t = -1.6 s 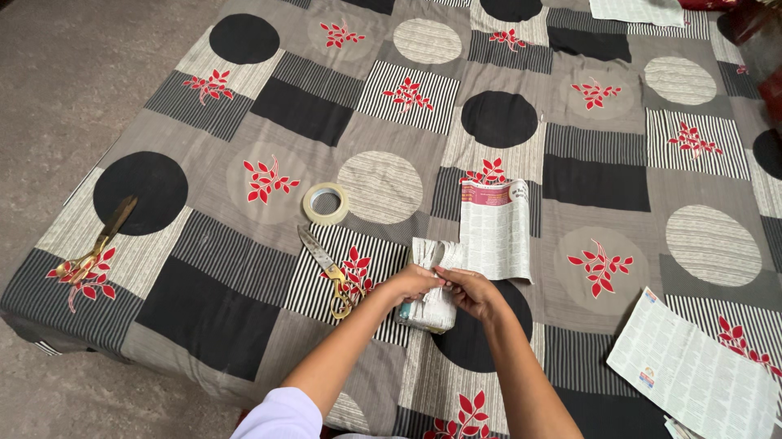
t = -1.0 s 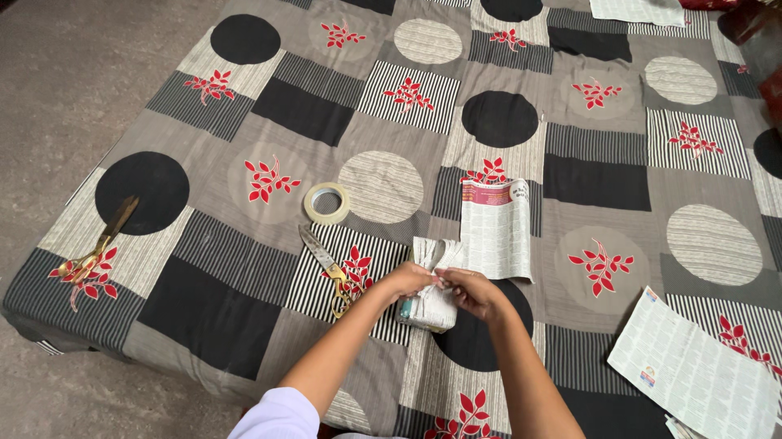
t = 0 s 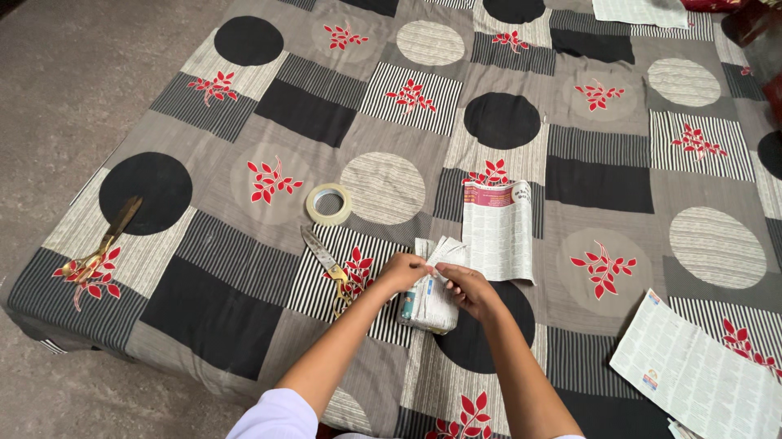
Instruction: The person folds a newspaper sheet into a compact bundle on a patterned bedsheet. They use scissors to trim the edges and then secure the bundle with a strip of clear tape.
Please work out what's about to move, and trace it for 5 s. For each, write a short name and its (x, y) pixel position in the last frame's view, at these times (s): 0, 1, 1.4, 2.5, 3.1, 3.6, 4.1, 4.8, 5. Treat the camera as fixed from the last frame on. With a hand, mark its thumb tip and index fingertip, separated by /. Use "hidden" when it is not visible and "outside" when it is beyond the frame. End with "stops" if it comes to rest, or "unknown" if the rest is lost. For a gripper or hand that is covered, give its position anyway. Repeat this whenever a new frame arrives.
left hand: (432, 270)/(430, 271) (434, 280)/(436, 288) (434, 279)/(433, 285) (439, 276)/(442, 281) (439, 275)/(443, 281) (436, 272)/(440, 278) (437, 269)/(440, 276) stops
right hand: (444, 271)/(438, 268) (440, 279)/(443, 287) (441, 278)/(443, 287) (443, 288)/(450, 298) (444, 280)/(440, 279) (445, 278)/(442, 279) (447, 277)/(452, 282) (444, 274)/(454, 281) (443, 281)/(453, 285)

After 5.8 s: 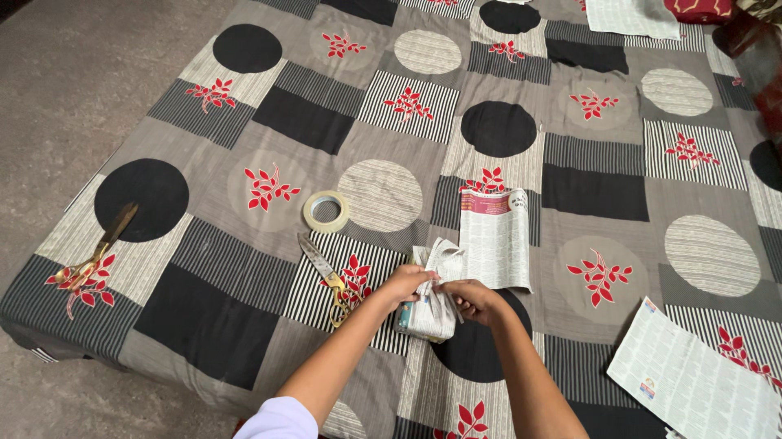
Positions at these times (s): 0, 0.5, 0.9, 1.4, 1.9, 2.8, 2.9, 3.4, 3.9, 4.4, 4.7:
left hand: (432, 273)/(438, 279) (432, 273)/(438, 278) (435, 271)/(440, 277) (441, 271)/(447, 277) (438, 270)/(445, 276) (442, 285)/(448, 291) (443, 287)/(449, 293) (443, 294)/(448, 296) stops

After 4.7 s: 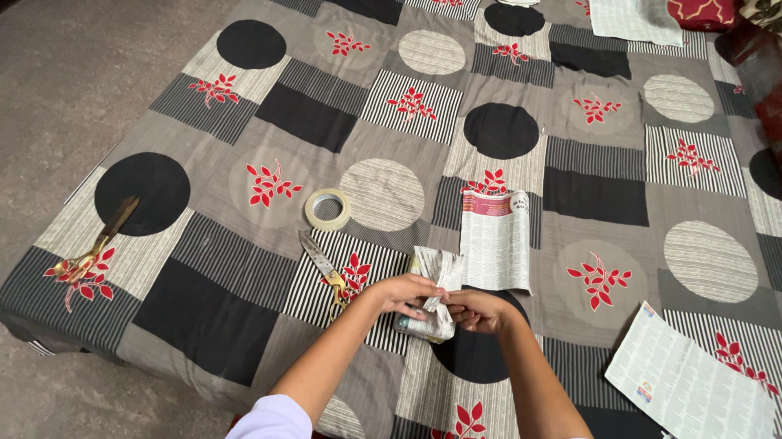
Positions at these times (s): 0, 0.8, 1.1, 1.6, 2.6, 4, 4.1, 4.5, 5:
right hand: (445, 296)/(453, 303) (439, 306)/(456, 312) (438, 310)/(436, 317) (436, 304)/(445, 308) (439, 305)/(452, 312) (441, 302)/(445, 307) (438, 305)/(443, 309) (442, 306)/(443, 307) (456, 286)/(448, 290)

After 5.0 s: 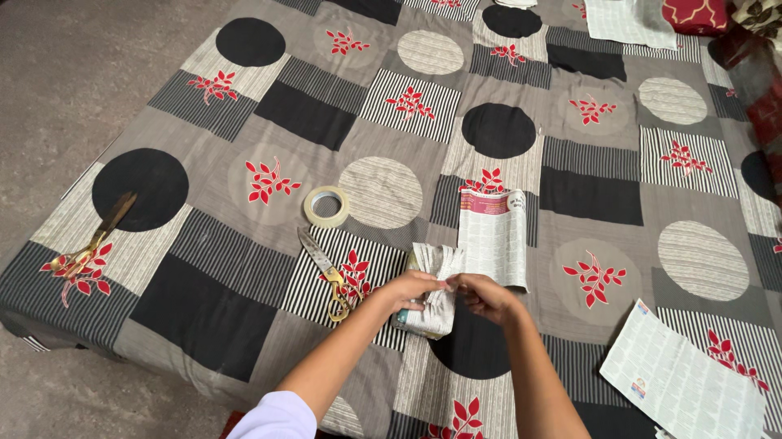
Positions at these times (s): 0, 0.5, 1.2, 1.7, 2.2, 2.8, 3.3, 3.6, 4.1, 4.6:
loose thin newspaper strips: hidden hidden hidden hidden (437, 249) (434, 204) (429, 224) stops
left hand: (444, 283)/(447, 289) (446, 283)/(449, 289) (440, 259)/(436, 268) (434, 255)/(440, 265) (416, 227)/(436, 231) (413, 213)/(394, 207) (438, 258)/(440, 265) (444, 261)/(448, 267) (445, 264)/(447, 270) (450, 273)/(455, 277)
right hand: (456, 281)/(447, 285) (455, 275)/(444, 275) (457, 273)/(453, 277) (457, 275)/(450, 279) (449, 281)/(457, 287) (442, 279)/(439, 287) (442, 280)/(450, 289) (437, 286)/(459, 295) (447, 279)/(462, 292) (443, 294)/(455, 312)

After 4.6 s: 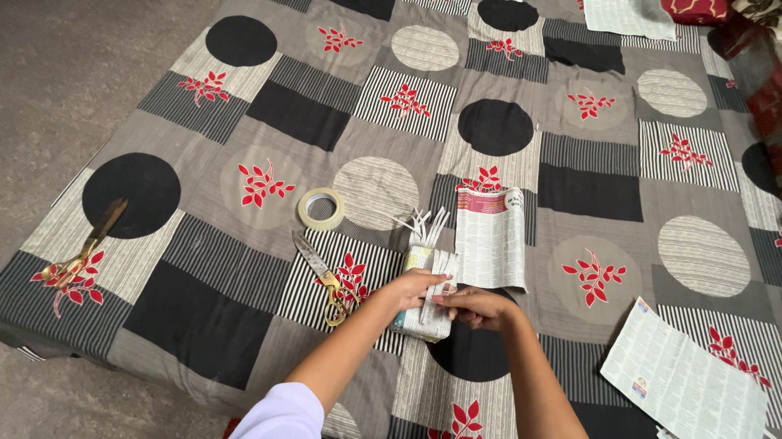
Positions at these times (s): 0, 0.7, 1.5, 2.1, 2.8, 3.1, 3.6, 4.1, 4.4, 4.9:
left hand: (445, 275)/(451, 279) (446, 279)/(446, 288) (435, 292)/(440, 303) (429, 295)/(432, 307) (426, 287)/(428, 298) stops
right hand: (438, 298)/(451, 315) (441, 302)/(438, 316) (440, 283)/(450, 299) (431, 287)/(434, 300) (432, 280)/(433, 289) (431, 280)/(434, 292) (435, 279)/(441, 290) (434, 282)/(434, 293) (430, 282)/(427, 288) (428, 279)/(429, 290)

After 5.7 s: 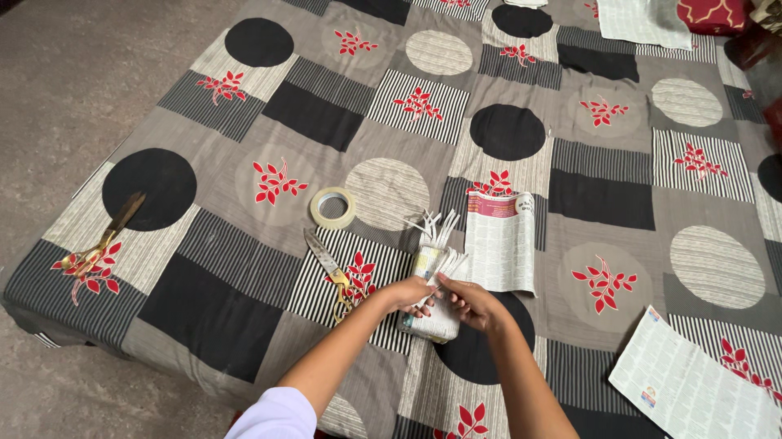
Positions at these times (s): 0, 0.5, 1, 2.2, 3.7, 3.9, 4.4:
left hand: (433, 289)/(437, 299) (434, 287)/(438, 299) (434, 286)/(436, 298) (428, 295)/(427, 302) (443, 275)/(436, 281) (448, 289)/(441, 294) (436, 286)/(442, 293)
right hand: (443, 276)/(451, 296) (442, 280)/(450, 297) (438, 281)/(439, 297) (433, 282)/(438, 294) (432, 295)/(438, 305) (430, 299)/(444, 311) (441, 303)/(438, 317)

